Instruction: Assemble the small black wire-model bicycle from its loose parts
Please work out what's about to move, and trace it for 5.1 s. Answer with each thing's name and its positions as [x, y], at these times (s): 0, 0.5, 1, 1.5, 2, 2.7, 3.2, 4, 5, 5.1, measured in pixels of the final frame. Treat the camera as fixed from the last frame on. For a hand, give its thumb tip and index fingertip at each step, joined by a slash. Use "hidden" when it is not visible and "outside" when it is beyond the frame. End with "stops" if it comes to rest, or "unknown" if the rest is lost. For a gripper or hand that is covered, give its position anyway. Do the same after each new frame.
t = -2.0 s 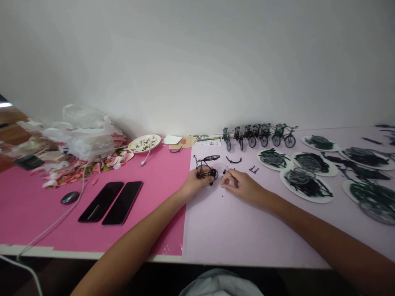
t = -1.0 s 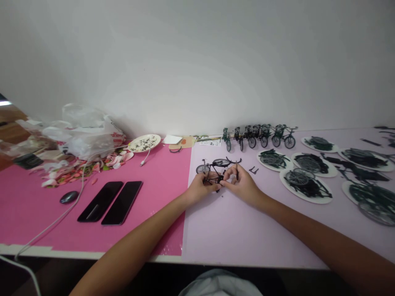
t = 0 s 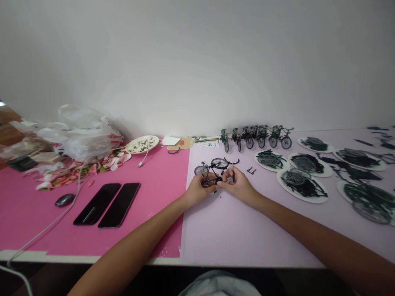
small black model bicycle: [212, 173] [211, 171] [211, 170] [210, 170] [211, 170] [212, 171] [207, 170] [206, 169] stops
small thin screwdriver: [234, 175] [234, 175] [234, 174] [234, 175] [234, 175] [232, 174] [230, 176] [226, 180] [223, 179] [222, 179]
left hand: [222, 188]/[217, 178] [222, 186]/[217, 176] [221, 185]/[216, 177] [222, 186]/[216, 175] [221, 186]/[216, 176] [218, 186]/[216, 178] [215, 181]/[212, 175] [214, 181]/[212, 176] stops

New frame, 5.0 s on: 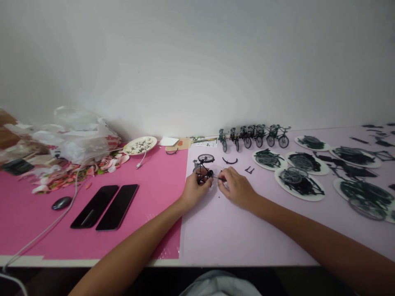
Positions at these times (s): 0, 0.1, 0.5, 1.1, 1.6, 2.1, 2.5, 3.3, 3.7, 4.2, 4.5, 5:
small black model bicycle: [203, 169] [203, 169] [204, 168] [205, 168] [205, 167] [206, 166] [206, 167] [213, 174] [211, 172] [211, 171] [212, 171] [217, 176]

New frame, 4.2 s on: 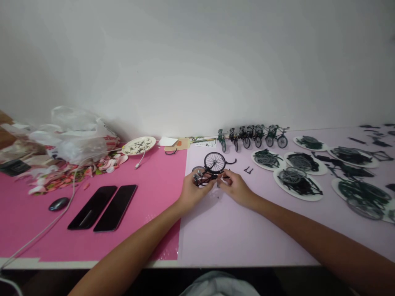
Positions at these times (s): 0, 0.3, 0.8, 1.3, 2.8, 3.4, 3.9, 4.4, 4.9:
small black model bicycle: [210, 171] [211, 171] [216, 176] [213, 170] [205, 168] [201, 166] [199, 166] [204, 169] [207, 170]
small thin screwdriver: [225, 181] [225, 181] [224, 184] [224, 187] [224, 188] [232, 173] [228, 176] [223, 180] [223, 183]
left hand: [215, 181]/[209, 176] [215, 180]/[211, 178] [214, 183]/[213, 178] [216, 181]/[212, 177] [215, 179]/[209, 171] [212, 176]/[208, 170] [209, 174]/[205, 169] [211, 177]/[209, 171] [213, 181]/[212, 173]
right hand: [217, 181]/[217, 179] [217, 181]/[217, 179] [215, 182]/[215, 180] [214, 185]/[222, 188] [215, 187]/[217, 188] [225, 173]/[223, 172] [230, 171]/[230, 171] [218, 178]/[218, 179] [217, 181]/[218, 184]

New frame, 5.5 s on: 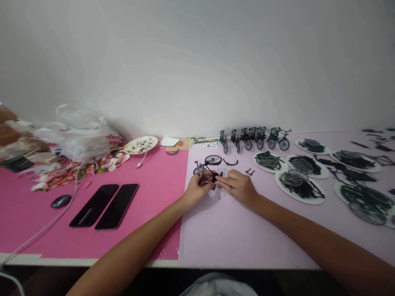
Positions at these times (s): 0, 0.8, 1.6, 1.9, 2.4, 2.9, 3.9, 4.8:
small black model bicycle: [209, 171] [199, 167] [200, 168] [201, 168] [201, 169] [202, 169] [204, 170] [209, 175]
small thin screwdriver: [225, 184] [226, 182] [224, 181] [226, 180] [230, 176] [228, 180] hidden [225, 181]
left hand: [215, 184]/[214, 173] [210, 175]/[205, 170] [210, 176]/[207, 171] [210, 176]/[208, 171] [210, 177]/[207, 171] [211, 178]/[209, 173] [212, 179]/[209, 173] [218, 186]/[218, 181]
right hand: [218, 182]/[215, 180] [222, 180]/[221, 182] [219, 181]/[215, 179] [219, 179]/[220, 183] [224, 176]/[224, 178] [223, 181]/[222, 183] [223, 178]/[221, 182] [219, 180]/[217, 182]

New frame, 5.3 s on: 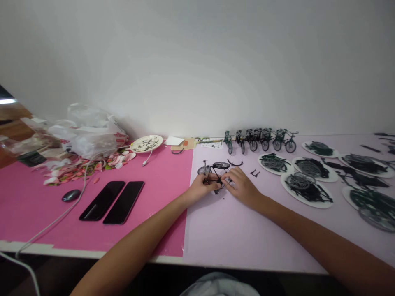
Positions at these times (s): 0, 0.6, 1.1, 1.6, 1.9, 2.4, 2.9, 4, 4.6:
small thin screwdriver: [230, 181] [230, 179] [230, 180] [230, 180] [238, 184] [236, 185] [236, 184] [230, 183] [230, 180]
left hand: [224, 187]/[222, 183] [225, 188]/[222, 183] [224, 187]/[222, 181] [219, 179]/[216, 175] [219, 180]/[216, 175] [219, 180]/[217, 175] [219, 180]/[217, 174] [224, 186]/[222, 182] [223, 187]/[221, 182]
right hand: [224, 181]/[222, 182] [225, 180]/[224, 180] [226, 181]/[226, 180] [227, 183]/[226, 183] [231, 190]/[231, 192] [228, 189]/[229, 191] [229, 187]/[229, 191] [223, 182]/[222, 183] [223, 181]/[223, 180]

